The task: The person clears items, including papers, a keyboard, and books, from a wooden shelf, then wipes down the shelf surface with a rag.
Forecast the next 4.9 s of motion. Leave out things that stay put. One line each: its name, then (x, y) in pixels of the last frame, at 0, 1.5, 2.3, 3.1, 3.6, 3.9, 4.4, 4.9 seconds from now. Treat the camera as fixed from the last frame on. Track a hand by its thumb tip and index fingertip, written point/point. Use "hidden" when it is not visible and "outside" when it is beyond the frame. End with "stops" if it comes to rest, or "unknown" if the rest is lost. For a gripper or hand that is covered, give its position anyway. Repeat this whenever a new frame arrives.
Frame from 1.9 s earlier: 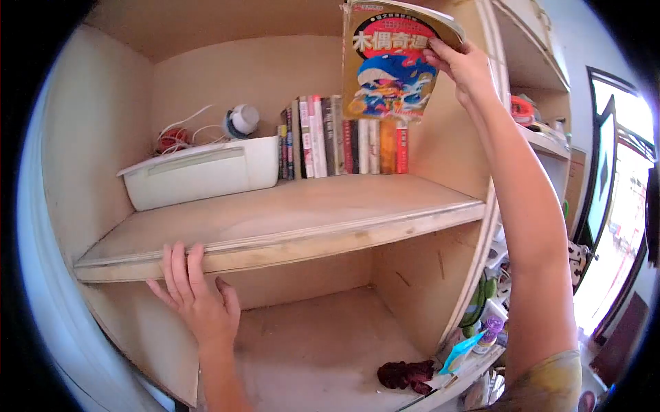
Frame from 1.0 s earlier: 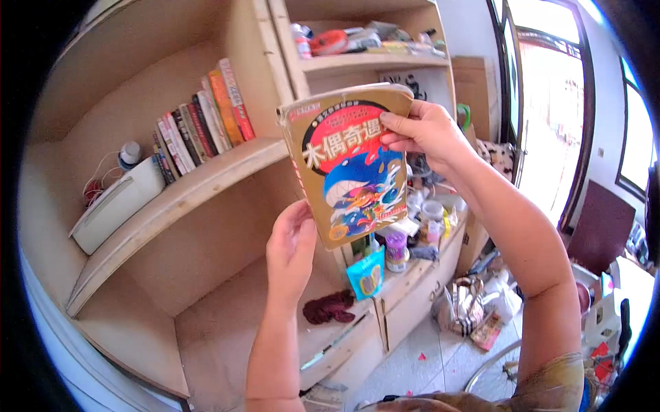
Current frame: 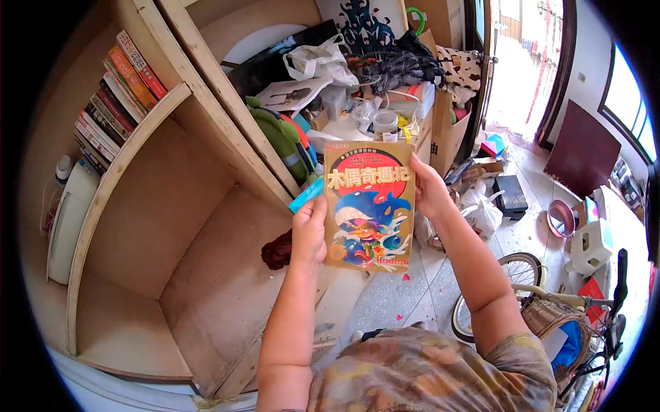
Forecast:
gold children's book with whale cover: (369, 206) (374, 235) (378, 236) (392, 224) (423, 235) (485, 201) (481, 235) (429, 234)
left hand: (321, 198)/(332, 194) (360, 222)/(374, 214) (361, 226)/(377, 217) (360, 221)/(370, 218) (373, 232)/(381, 235) (372, 237)/(386, 241) (386, 244)/(396, 250) (363, 271)/(374, 273)
right hand: (412, 155)/(399, 163) (427, 189)/(406, 193) (433, 193)/(411, 194) (442, 210)/(414, 215) (441, 243)/(437, 242) (483, 239)/(469, 233) (482, 268)/(471, 266) (462, 235)/(457, 241)

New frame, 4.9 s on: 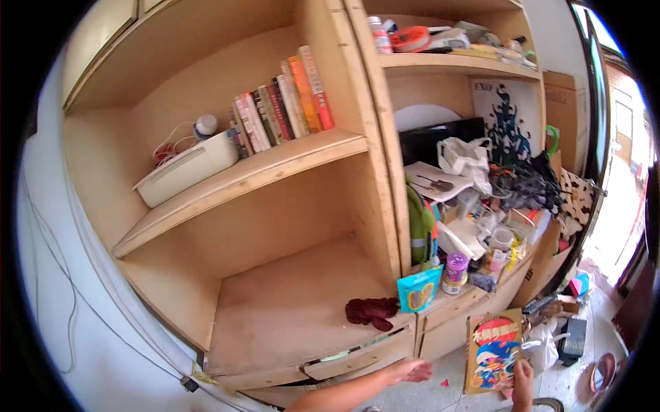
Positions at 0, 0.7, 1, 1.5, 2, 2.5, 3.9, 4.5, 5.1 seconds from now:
gold children's book with whale cover: (493, 352) (469, 179) (455, 148) (440, 161) (434, 176) hidden (424, 177) stops
dark red rag: (371, 312) (371, 312) (371, 312) (371, 312) (371, 312) (371, 312) (379, 310) (367, 315) (424, 342)
left hand: (425, 359)/(432, 365) (316, 361)/(319, 362) (314, 356)/(317, 350) (332, 331)/(335, 326) (326, 331)/(327, 327) (307, 345)/(309, 346) (363, 313)/(365, 297) (355, 298)/(382, 299) (409, 361)/(421, 337)
right hand: (518, 363)/(511, 366) (507, 188)/(499, 184) (487, 149)/(482, 150) (449, 143)/(452, 145) (436, 162)/(436, 165) (373, 126)/(373, 125) (501, 395)/(501, 389) (476, 391)/(475, 386) (437, 349)/(425, 338)

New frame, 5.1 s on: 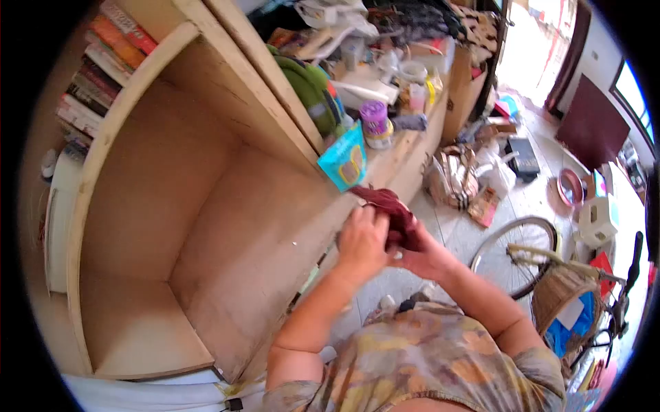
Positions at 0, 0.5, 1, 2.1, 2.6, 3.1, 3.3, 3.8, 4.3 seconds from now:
dark red rag: (392, 216) (338, 129) (111, 86) (65, 260) (38, 169) (145, 61) (145, 71) (83, 156) (98, 143)
left hand: (390, 248)/(387, 214) (259, 294)/(238, 273) (205, 377)/(190, 374) (223, 409)/(217, 403) (140, 381)/(121, 379) (74, 327)/(64, 321) (74, 322)/(65, 317) (77, 326)/(69, 318) unknown
right hand: (416, 220)/(391, 212) (368, 95)/(338, 83) (94, 85)/(102, 55) (64, 297)/(65, 276) unknown

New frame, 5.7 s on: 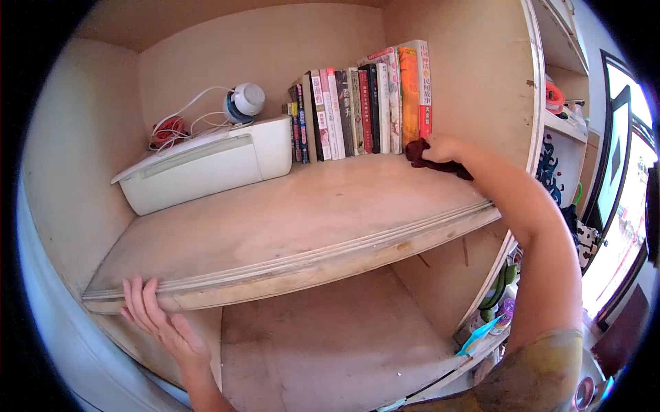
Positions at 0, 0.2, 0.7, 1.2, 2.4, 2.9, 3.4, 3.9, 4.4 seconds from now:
dark red rag: (433, 159) (406, 171) (458, 170) (453, 161) (328, 183) (176, 219) (129, 235) (101, 278) (97, 290)
left hand: (174, 317)/(148, 279) (175, 313)/(148, 279) (173, 320)/(147, 280) (169, 321)/(150, 282) (97, 338)/(70, 319) (102, 324)/(74, 306) (106, 320)/(77, 304) unknown
right hand: (421, 157)/(427, 147) (391, 161)/(391, 153) (456, 169)/(460, 160) (447, 142)/(446, 134) (305, 193)/(334, 177) (161, 221)/(171, 207) (114, 239)/(120, 229) (86, 274)/(91, 267) (81, 281)/(84, 273)

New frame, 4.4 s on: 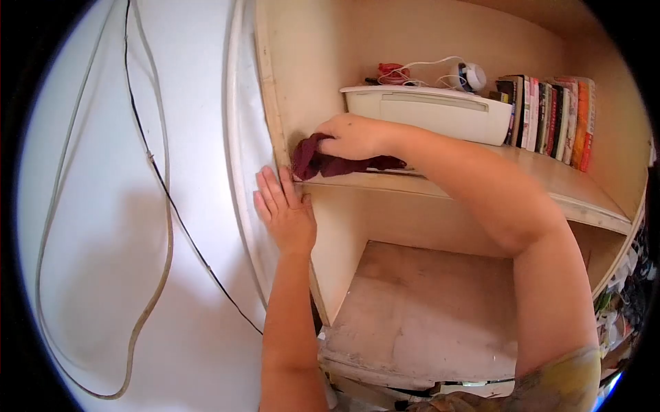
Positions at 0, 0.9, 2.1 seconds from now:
dark red rag: (335, 161) (566, 213) (528, 399)
left hand: (306, 196)/(281, 168) (303, 202)/(284, 174) (527, 389)/(529, 375)
right hand: (323, 145)/(320, 142) (575, 205)/(567, 191) (539, 384)/(529, 385)

